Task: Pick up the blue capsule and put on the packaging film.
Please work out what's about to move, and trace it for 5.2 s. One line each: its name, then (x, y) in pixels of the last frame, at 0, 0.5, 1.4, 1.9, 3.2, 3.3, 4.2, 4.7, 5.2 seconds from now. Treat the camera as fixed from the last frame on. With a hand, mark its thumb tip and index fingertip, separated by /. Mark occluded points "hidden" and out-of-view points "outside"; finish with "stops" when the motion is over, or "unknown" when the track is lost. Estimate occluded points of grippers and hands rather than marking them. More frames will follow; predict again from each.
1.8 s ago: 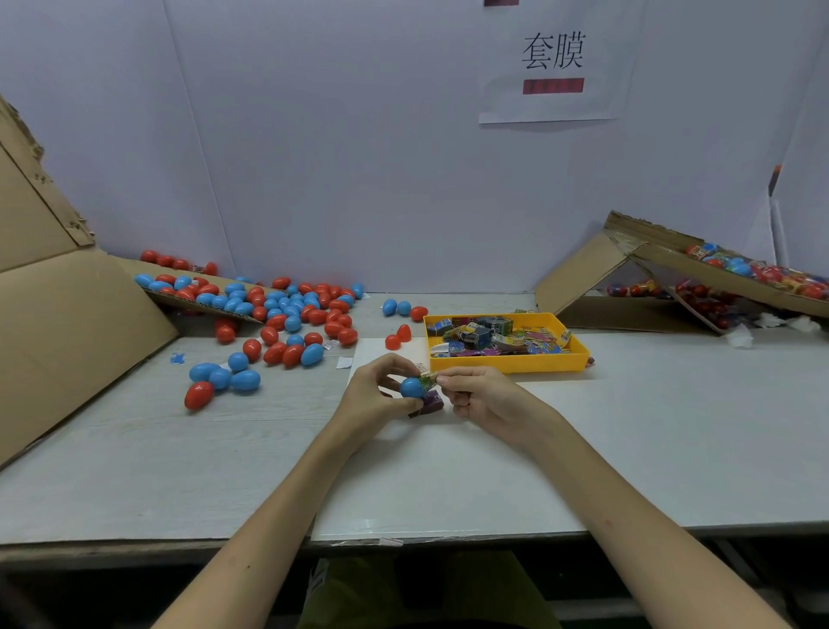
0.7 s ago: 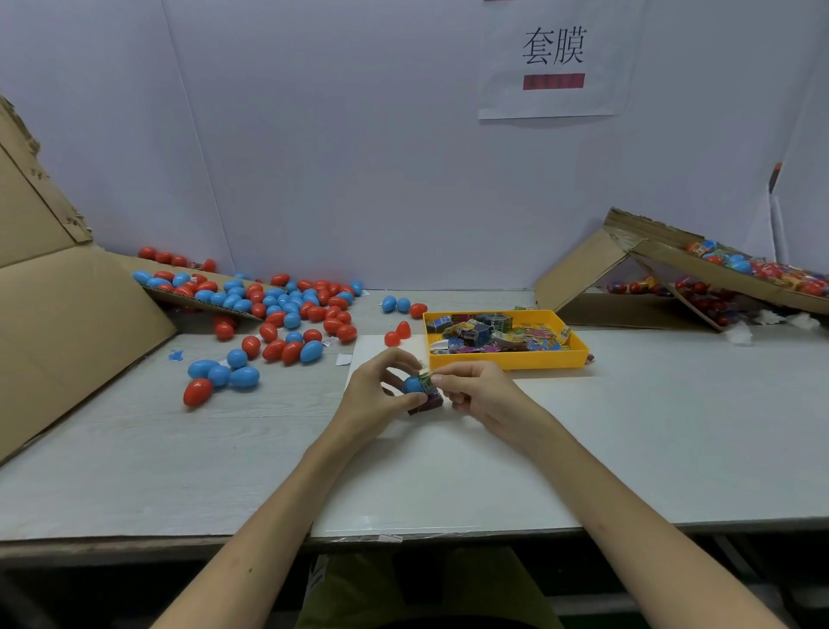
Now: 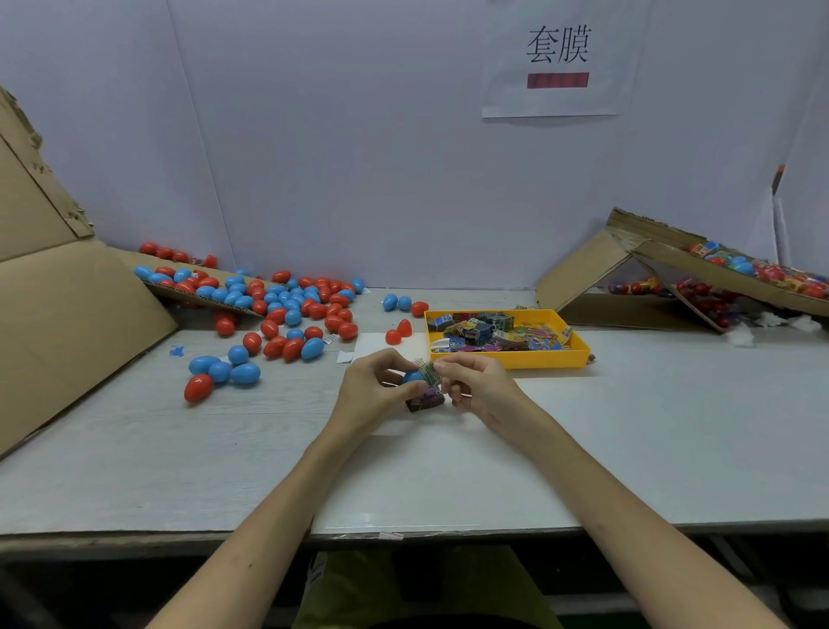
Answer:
blue egg-shaped capsule: (414, 380) (394, 343) (419, 356) stops
green printed film sleeve: (429, 374) (399, 332) (414, 339) (416, 339) (417, 341) (416, 341) (418, 344) stops
left hand: (427, 382)/(416, 372) (394, 340)/(391, 337) (415, 351)/(424, 345) (416, 352)/(423, 345) (411, 349)/(431, 344) (414, 349)/(432, 343) (414, 349)/(438, 348) (416, 351)/(440, 350) (411, 346)/(439, 347)
right hand: (430, 365)/(428, 368) (432, 359)/(437, 345) (421, 367)/(429, 351) (422, 369)/(429, 346) (427, 369)/(434, 340) (428, 367)/(435, 339) (429, 368)/(430, 342) (432, 363)/(426, 342) (428, 366)/(430, 337)

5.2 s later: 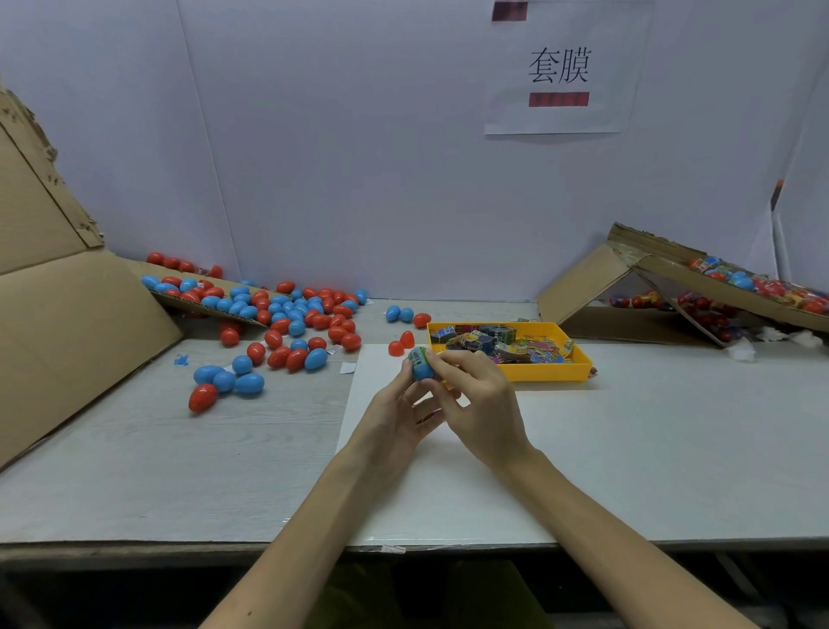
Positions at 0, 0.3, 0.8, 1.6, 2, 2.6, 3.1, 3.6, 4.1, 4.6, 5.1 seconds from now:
green printed film sleeve: (421, 359) (421, 360) (417, 359) (417, 360) (418, 364) (416, 365) (418, 363) (417, 363) (416, 363) (423, 378) (422, 374)
left hand: (414, 358)/(442, 359) (413, 359)/(442, 361) (415, 354)/(437, 351) (413, 360)/(437, 354) (414, 360)/(434, 353) (413, 368)/(434, 355) (413, 364)/(430, 350) (410, 364)/(431, 352) (410, 364)/(428, 346) (416, 361)/(436, 352) (410, 360)/(432, 359)
right hand: (431, 378)/(434, 349) (432, 379)/(434, 351) (430, 382)/(430, 352) (429, 383)/(431, 354) (432, 381)/(429, 358) (427, 385)/(431, 356) (430, 382)/(432, 358) (429, 383)/(430, 358) (428, 382)/(430, 355) (435, 375)/(433, 367) (435, 376)/(436, 369)

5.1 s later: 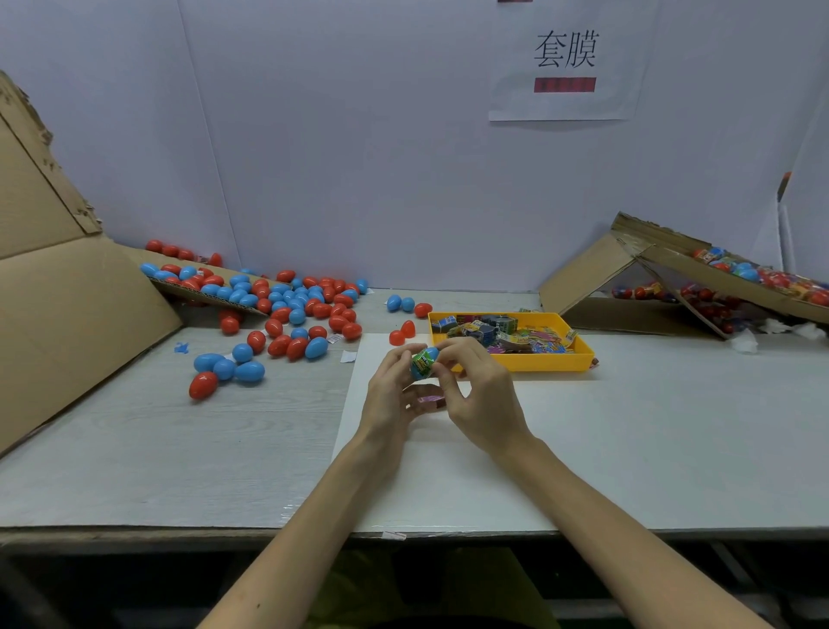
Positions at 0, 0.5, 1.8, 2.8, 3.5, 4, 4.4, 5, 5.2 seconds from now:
blue egg-shaped capsule: (425, 361) (432, 359) (459, 349) (572, 214) outside hidden hidden hidden hidden
green printed film sleeve: (424, 362) (430, 359) (458, 348) (572, 214) outside hidden hidden hidden hidden
stack of printed film sleeves: (430, 402) (430, 402) (430, 402) (452, 409) (443, 406) (442, 400) (445, 401) (437, 402) (437, 402)
pink printed film sleeve: hidden hidden hidden (453, 406) (442, 403) (443, 399) (445, 399) (440, 391) (441, 384)
left hand: (412, 349)/(434, 347) (423, 355)/(436, 346) (404, 369)/(398, 357) (444, 414)/(460, 400) (442, 409)/(437, 393) (439, 409)/(434, 389) (439, 410)/(435, 388) (440, 376)/(440, 374) (441, 369)/(445, 379)
right hand: (436, 365)/(437, 358) (440, 361)/(442, 356) (449, 355)/(460, 335) (570, 217)/(557, 233) (441, 386)/(438, 380) (442, 387)/(439, 376) (457, 384)/(446, 377) (437, 375)/(437, 359) (439, 372)/(439, 355)

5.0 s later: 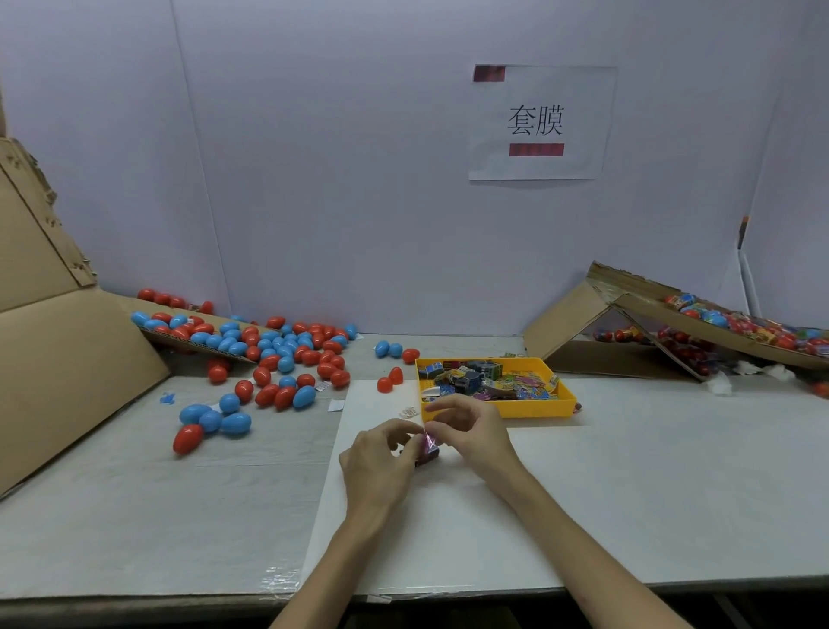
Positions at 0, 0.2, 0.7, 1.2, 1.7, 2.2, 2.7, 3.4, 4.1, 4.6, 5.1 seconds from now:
pink printed film sleeve: (426, 441) (427, 434) (419, 419) (419, 421) (423, 421) (431, 425) (435, 424) (436, 425) (429, 421) (420, 417) (418, 422)
blue egg-shaped capsule: (234, 424) (234, 424) (234, 424) (234, 424) (234, 424) (271, 409) (306, 394) (372, 420) (379, 415) (401, 424) (397, 426)
left hand: (426, 426)/(426, 423) (426, 419)/(430, 429) (414, 420)/(419, 418) (409, 413)/(414, 414) (414, 418)/(415, 425) (300, 407)/(287, 373) (306, 403)/(318, 379) (375, 390)/(384, 414) (383, 405)/(389, 403) (412, 428)/(405, 411) (411, 428)/(401, 415)

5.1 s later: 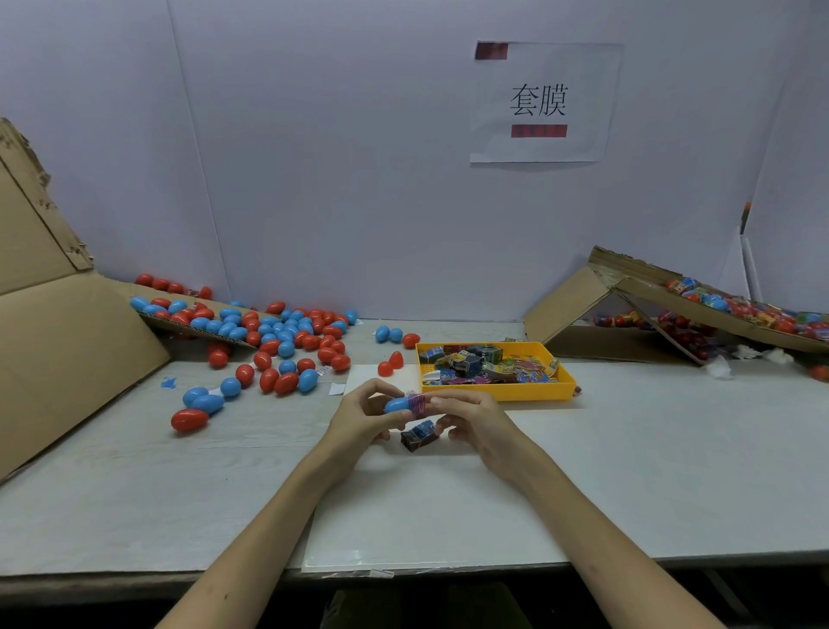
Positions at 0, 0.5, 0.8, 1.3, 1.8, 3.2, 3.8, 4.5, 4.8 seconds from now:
blue egg-shaped capsule: (399, 407) (403, 412) (405, 413) (411, 418) (411, 420) (406, 414) (408, 421) stops
left hand: (412, 410)/(402, 398) (417, 417)/(409, 402) (417, 417)/(404, 404) (419, 418)/(415, 404) (420, 425)/(416, 409) (420, 413)/(409, 402) (421, 428)/(414, 408) stops
right hand: (425, 398)/(417, 395) (424, 407)/(419, 402) (425, 402)/(421, 403) (422, 403)/(419, 404) (421, 408)/(420, 410) (425, 402)/(422, 403) (422, 406)/(418, 408) (421, 406)/(418, 413) (421, 406)/(419, 415)

